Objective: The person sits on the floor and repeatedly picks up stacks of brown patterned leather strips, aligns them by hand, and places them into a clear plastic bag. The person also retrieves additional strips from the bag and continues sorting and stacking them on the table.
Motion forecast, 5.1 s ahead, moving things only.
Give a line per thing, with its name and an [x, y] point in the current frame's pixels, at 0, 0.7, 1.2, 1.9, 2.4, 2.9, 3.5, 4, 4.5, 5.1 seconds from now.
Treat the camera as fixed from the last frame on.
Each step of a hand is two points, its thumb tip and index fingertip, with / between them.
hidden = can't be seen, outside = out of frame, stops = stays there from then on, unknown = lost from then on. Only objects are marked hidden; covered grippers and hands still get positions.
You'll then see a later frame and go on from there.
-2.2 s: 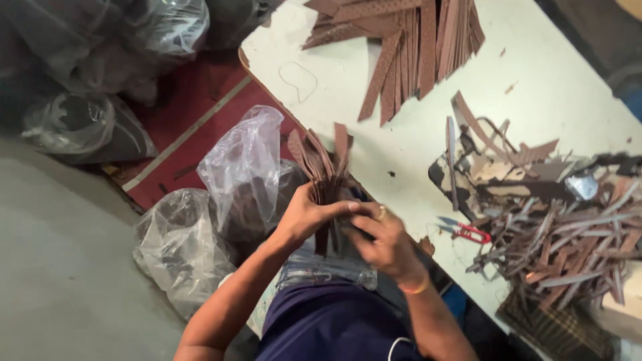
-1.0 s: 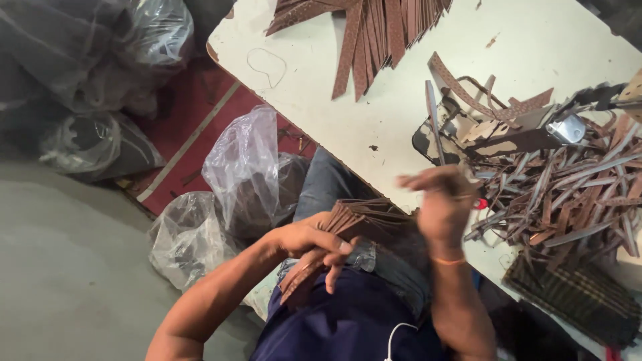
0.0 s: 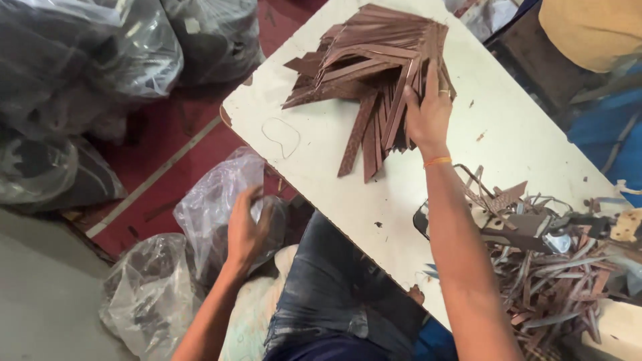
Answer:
bundle of brown leather strips: [399, 68] [406, 71] [419, 54] [419, 54] [419, 54] [419, 54] [419, 54] hidden hidden hidden
bundle of brown leather strips: hidden [299, 210] [330, 145] [326, 148] [333, 150] [334, 147] [427, 104] [398, 94] hidden hidden
translucent whitish plastic bag: [223, 211] [223, 211] [223, 211] [223, 211] [223, 211] [223, 211] [223, 211] [223, 211] [229, 243] [258, 266]
left hand: [273, 204]/[259, 186] [293, 211]/[290, 201] [356, 152]/[351, 157] [351, 151]/[349, 141] [357, 152]/[352, 141] [360, 152]/[352, 141] [389, 126]/[381, 84] [246, 222]/[242, 216] [248, 225]/[236, 200] [264, 340]/[253, 340]
right hand: [406, 90]/[434, 63] [406, 95]/[436, 79] [379, 177]/[382, 159] [419, 86]/[434, 78] [423, 87]/[437, 72] [385, 137]/[396, 133] [406, 137]/[423, 105] [394, 129]/[428, 95] [278, 286]/[275, 271] [298, 236]/[295, 233]

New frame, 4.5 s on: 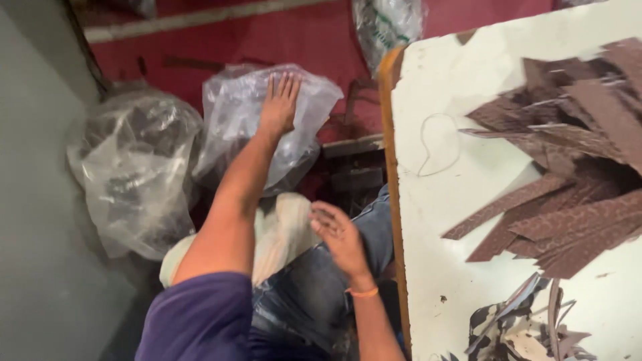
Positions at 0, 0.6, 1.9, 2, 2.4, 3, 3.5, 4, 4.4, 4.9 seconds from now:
thick bundle of brown leather strips: hidden [271, 155] [271, 155] [271, 155] [274, 161] [277, 169] [302, 239] outside outside outside
translucent whitish plastic bag: [263, 125] [284, 170] [283, 152] [279, 144] [279, 144] [282, 153] [323, 187] stops
left hand: [293, 120]/[297, 86] [253, 235]/[241, 228] [266, 168]/[254, 149] [260, 169]/[246, 157] [258, 176]/[248, 169] [254, 179]/[249, 175] [264, 267]/[240, 239] outside/[422, 351] outside outside
right hand: [318, 222]/[319, 203] [346, 173]/[344, 166] [376, 176]/[365, 174] [376, 176]/[366, 176] [377, 175]/[366, 173] [385, 171]/[374, 169] [371, 303]/[427, 271] outside outside outside

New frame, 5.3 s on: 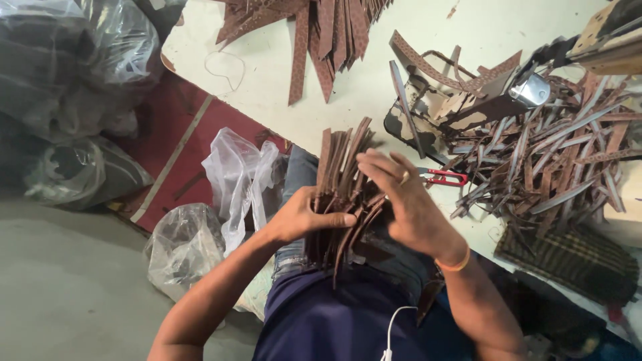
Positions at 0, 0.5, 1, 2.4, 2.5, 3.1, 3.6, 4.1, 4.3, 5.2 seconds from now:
thick bundle of brown leather strips: [341, 196] [337, 216] [335, 220] [333, 209] [337, 209] [294, 183] [326, 188] [303, 189] [320, 194] [316, 186]
left hand: [351, 227]/[351, 211] [351, 260]/[354, 232] [334, 292]/[354, 254] [358, 266]/[358, 251] [361, 265]/[361, 245] [324, 229]/[323, 214] [346, 243]/[341, 232] [328, 229]/[329, 209] [344, 241]/[345, 220] [311, 242]/[309, 221]
right hand: [397, 212]/[358, 180] [362, 248]/[347, 189] [337, 270]/[337, 206] [335, 248]/[334, 212] [346, 233]/[338, 219] [466, 228]/[455, 224] [333, 240]/[330, 226] [589, 263]/[578, 268] [376, 231]/[367, 217] [377, 241]/[370, 246]

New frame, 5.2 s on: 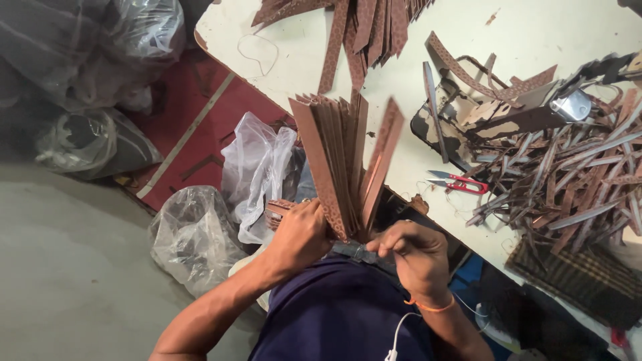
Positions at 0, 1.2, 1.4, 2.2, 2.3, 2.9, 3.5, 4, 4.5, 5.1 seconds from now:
thick bundle of brown leather strips: [339, 180] [318, 206] [300, 197] [347, 203] [340, 197] [341, 201] [320, 180] [338, 200] [333, 200] [327, 192]
left hand: [327, 237]/[327, 216] [323, 245]/[317, 229] [320, 233]/[319, 222] [367, 255]/[362, 223] [358, 246]/[354, 216] [363, 246]/[358, 216] [350, 222]/[344, 199] [357, 244]/[355, 225] [348, 241]/[347, 217] [340, 233]/[339, 207]
right hand: [398, 242]/[390, 247] [527, 251]/[514, 247] [491, 244]/[491, 246] [383, 210]/[377, 219] [425, 203]/[422, 214] [385, 204]/[381, 212] [357, 234]/[357, 231] [365, 210]/[363, 213] [373, 233]/[373, 208] [371, 213]/[368, 207]

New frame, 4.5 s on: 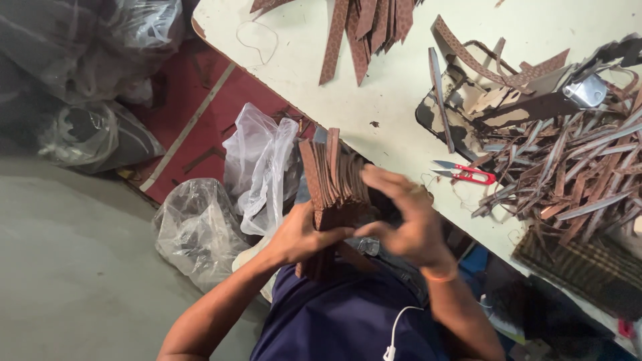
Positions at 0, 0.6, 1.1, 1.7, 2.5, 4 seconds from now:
right hand: [372, 226]/[371, 200] [370, 205]/[367, 199] [385, 199]/[371, 207] [356, 205]/[349, 183] [432, 180]/[423, 193] [388, 175]/[380, 177]

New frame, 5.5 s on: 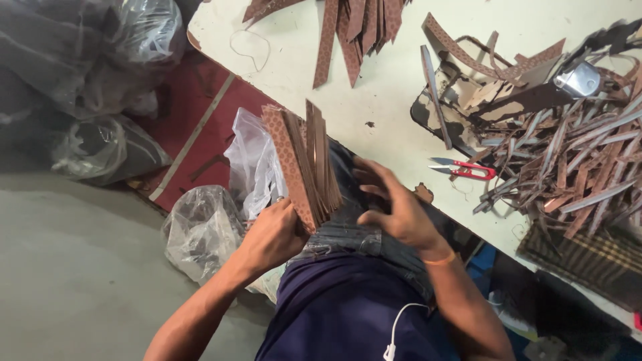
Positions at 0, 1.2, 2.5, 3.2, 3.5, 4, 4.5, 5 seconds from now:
thick bundle of brown leather strips: [306, 175] [327, 199] [342, 185] [343, 140] [358, 146] [347, 141] [305, 111] [338, 141]
left hand: [303, 229]/[301, 213] [314, 259]/[318, 240] [337, 221]/[326, 161] [345, 146]/[335, 131] [361, 172]/[344, 122] [352, 158]/[335, 130] [294, 134]/[304, 121] [351, 174]/[328, 128]
right hand: [352, 212]/[356, 165] [408, 216]/[397, 233] [366, 211]/[356, 173] [389, 205]/[394, 183] [362, 177]/[360, 146] [373, 167]/[367, 161] [396, 201]/[391, 209] [364, 163]/[360, 154]

